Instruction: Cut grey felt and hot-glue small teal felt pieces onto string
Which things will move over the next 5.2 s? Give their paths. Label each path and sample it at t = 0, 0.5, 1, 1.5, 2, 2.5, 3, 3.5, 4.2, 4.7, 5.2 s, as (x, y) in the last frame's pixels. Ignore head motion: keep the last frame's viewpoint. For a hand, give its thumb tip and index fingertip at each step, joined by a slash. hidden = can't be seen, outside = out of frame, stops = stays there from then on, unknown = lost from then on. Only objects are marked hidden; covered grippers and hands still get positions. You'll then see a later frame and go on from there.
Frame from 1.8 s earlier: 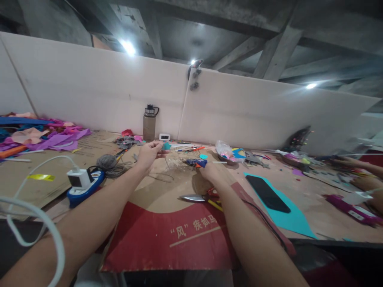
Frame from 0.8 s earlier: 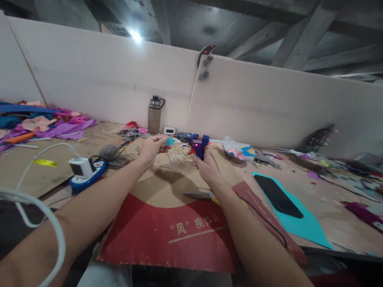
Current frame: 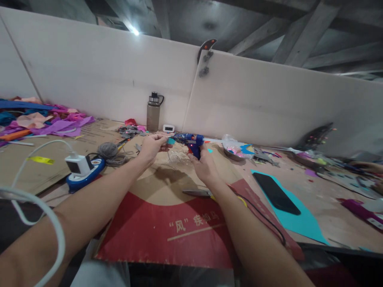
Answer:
blue hot glue gun: (193, 142) (193, 142) (193, 142) (195, 142) (197, 150) (185, 157) stops
small teal felt piece: (171, 141) (171, 141) (171, 140) (172, 140) (173, 140) (176, 140) (176, 142) (178, 142) stops
left hand: (170, 136)/(167, 139) (169, 135)/(167, 138) (169, 135)/(167, 138) (170, 135)/(168, 138) (170, 136)/(169, 139) (171, 138)/(171, 138) (176, 138)/(173, 140) (178, 139)/(176, 141) stops
right hand: (189, 153)/(190, 142) (190, 154)/(190, 142) (191, 153)/(190, 142) (192, 153)/(192, 142) (192, 157)/(194, 156) (182, 145)/(187, 145) (181, 142)/(181, 143) (181, 144)/(180, 145) (181, 144)/(180, 147) (182, 144)/(180, 147) (184, 141)/(182, 147)

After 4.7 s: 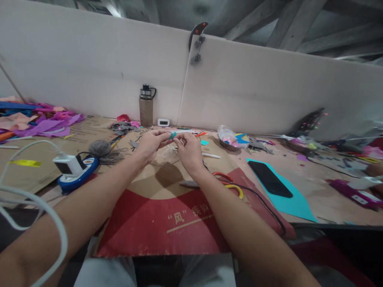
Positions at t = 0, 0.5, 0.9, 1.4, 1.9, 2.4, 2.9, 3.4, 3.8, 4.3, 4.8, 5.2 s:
small teal felt piece: (173, 136) (173, 137) (175, 138) (176, 140) (176, 141) (177, 141) (176, 143) (173, 145) (173, 146) (174, 146) (176, 142) (177, 141)
left hand: (173, 133)/(170, 134) (173, 134)/(170, 136) (175, 136)/(172, 138) (175, 138)/(173, 139) (177, 138)/(174, 140) (178, 139)/(176, 138) (178, 139)/(176, 140) (177, 139)/(174, 142) (177, 140)/(174, 143) (177, 143)/(176, 144) (176, 142)/(176, 136) (164, 133)/(160, 141)
right hand: (176, 138)/(175, 141) (178, 135)/(177, 140) (180, 133)/(180, 139) (181, 133)/(181, 138) (179, 135)/(179, 138) (179, 135)/(178, 139) (177, 136)/(177, 140) (180, 135)/(177, 141) (177, 140)/(176, 141) (176, 140)/(178, 144) (180, 138)/(181, 143) (183, 138)/(185, 144)

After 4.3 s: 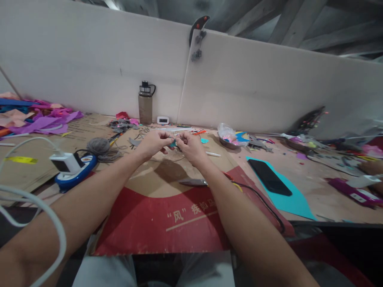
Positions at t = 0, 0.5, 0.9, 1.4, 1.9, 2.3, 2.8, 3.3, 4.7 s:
small teal felt piece: (173, 144) (175, 140) (176, 139) (171, 146) (166, 153) (165, 154) (172, 144) stops
length of grey string: (166, 160) (169, 159) (165, 156) (161, 156) (158, 155) (157, 156) stops
left hand: (176, 140)/(176, 142) (175, 140)/(175, 134) (163, 131)/(159, 139) (161, 141)/(165, 140) (160, 136)/(163, 137) (162, 136)/(163, 139) (167, 129)/(170, 139) (175, 142)/(174, 144) (176, 142)/(175, 143)
right hand: (176, 138)/(177, 142) (179, 136)/(180, 141) (182, 136)/(184, 142) (177, 142)/(178, 146) (171, 150)/(172, 153) (171, 150)/(171, 154) (178, 140)/(178, 144) stops

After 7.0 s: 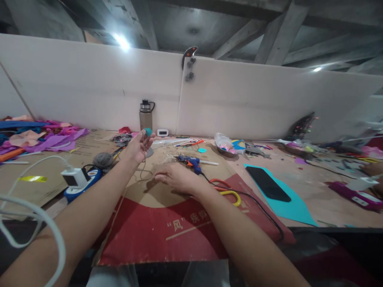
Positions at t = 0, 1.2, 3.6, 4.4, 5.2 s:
blue hot glue gun: (191, 163) (191, 163) (179, 144) stops
small teal felt piece: (148, 132) (111, 118) (160, 143) stops
length of grey string: (143, 173) (135, 176) (146, 207) stops
left hand: (144, 130)/(146, 132) (108, 120)/(113, 118) (159, 139)/(158, 141) stops

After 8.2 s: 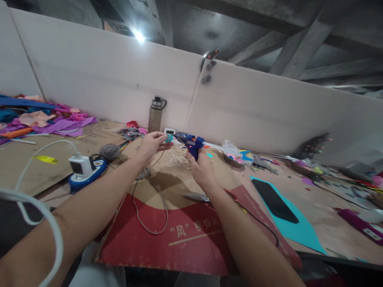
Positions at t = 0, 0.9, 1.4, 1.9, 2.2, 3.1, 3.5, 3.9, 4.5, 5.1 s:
small teal felt piece: (169, 138) (169, 138) (172, 141) (179, 150) (180, 147) (182, 149) (184, 151) (184, 154) (183, 152) (185, 151)
length of grey string: (149, 205) (149, 205) (149, 204) (150, 205) (151, 205) (159, 200) stops
left hand: (169, 135)/(166, 136) (167, 135)/(166, 136) (171, 139)/(169, 140) (178, 148)/(179, 146) (178, 147)/(177, 142) (183, 147)/(181, 146) (183, 149)/(184, 149) (180, 153)/(185, 152) (182, 148)/(181, 149) (185, 147)/(182, 148)

